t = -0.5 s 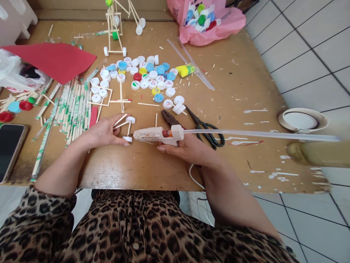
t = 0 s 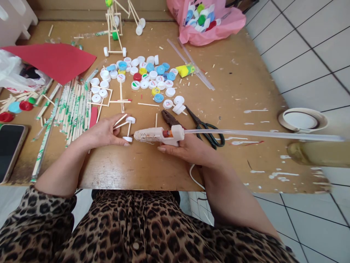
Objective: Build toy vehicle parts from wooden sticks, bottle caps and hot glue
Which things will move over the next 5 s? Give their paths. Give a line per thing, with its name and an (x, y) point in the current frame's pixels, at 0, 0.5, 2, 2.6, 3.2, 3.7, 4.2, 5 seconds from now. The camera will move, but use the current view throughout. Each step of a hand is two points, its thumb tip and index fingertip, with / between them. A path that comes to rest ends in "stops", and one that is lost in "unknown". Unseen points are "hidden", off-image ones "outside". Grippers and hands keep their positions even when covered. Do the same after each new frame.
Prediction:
long wooden stick: (120, 120) (120, 120) (121, 122) (143, 127) (143, 127) (152, 122) (144, 128) (144, 129)
white hot glue gun: (162, 135) (191, 116) (207, 104) stops
right hand: (156, 146)/(151, 140) (179, 117)/(179, 122) (131, 112)/(131, 119) (160, 131)/(154, 131) (159, 133)/(152, 132) (165, 131)/(154, 125) (158, 133)/(149, 132) (158, 133)/(150, 133)

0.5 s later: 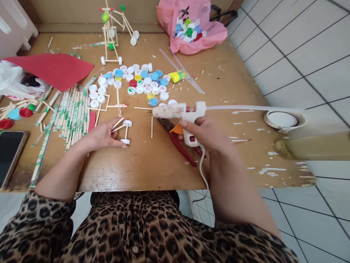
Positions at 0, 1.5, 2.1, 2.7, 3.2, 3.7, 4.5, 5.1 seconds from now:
long wooden stick: (118, 123) (118, 126) (140, 129) (140, 129) (148, 125) (141, 131) stops
white hot glue gun: (183, 118) (198, 107) stops
short wooden stick: (152, 127) (152, 127) (152, 127) (152, 127) (156, 121) stops
right hand: (172, 119)/(173, 124) (128, 116)/(128, 123) (156, 133)/(151, 133) (155, 135)/(148, 134) (161, 133)/(150, 128) (154, 135)/(146, 134) (154, 135)/(146, 135) (157, 137)/(151, 133)

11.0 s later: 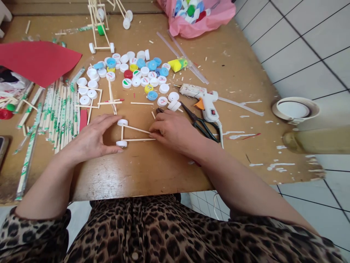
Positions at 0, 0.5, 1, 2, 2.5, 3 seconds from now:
right hand: (150, 131)/(152, 134) (150, 127)/(151, 131) (165, 132)/(162, 137) (163, 137)/(163, 135) (159, 134)/(159, 138) (159, 132)/(160, 138)

